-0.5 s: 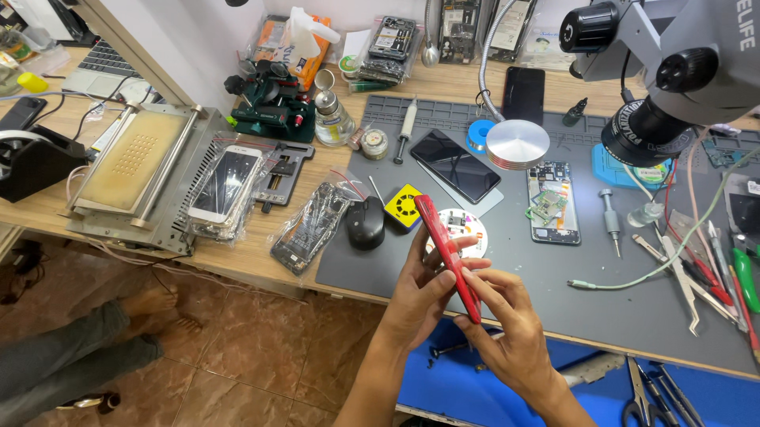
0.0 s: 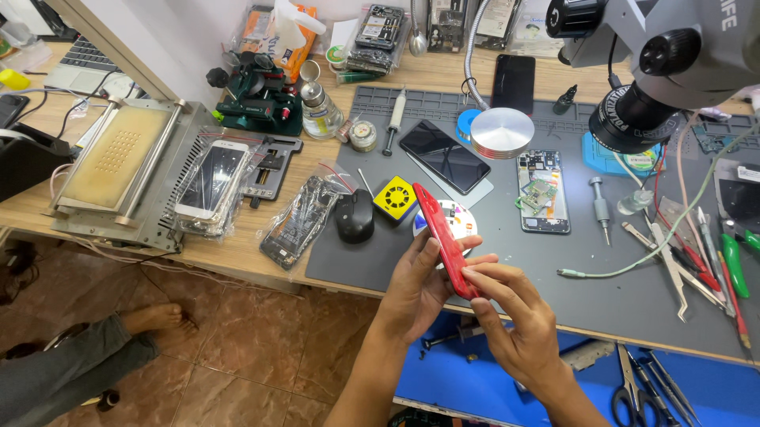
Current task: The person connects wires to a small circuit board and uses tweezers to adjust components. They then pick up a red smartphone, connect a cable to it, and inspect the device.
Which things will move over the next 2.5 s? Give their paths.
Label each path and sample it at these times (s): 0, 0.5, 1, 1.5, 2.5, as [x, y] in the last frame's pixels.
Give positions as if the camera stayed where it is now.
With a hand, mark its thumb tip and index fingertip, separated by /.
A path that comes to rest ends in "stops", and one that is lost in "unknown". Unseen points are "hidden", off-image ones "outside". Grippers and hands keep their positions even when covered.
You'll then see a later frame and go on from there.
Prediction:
red smartphone: [445, 242] [440, 242] [448, 244] [459, 240] [571, 225]
left hand: [435, 241]/[452, 221] [445, 252]/[429, 203] [466, 273]/[432, 207] [482, 269]/[443, 202] [523, 204]/[535, 174]
right hand: [478, 300]/[468, 273] [481, 298]/[472, 295] [479, 291]/[474, 293] [491, 285]/[480, 271] [611, 289]/[614, 263]

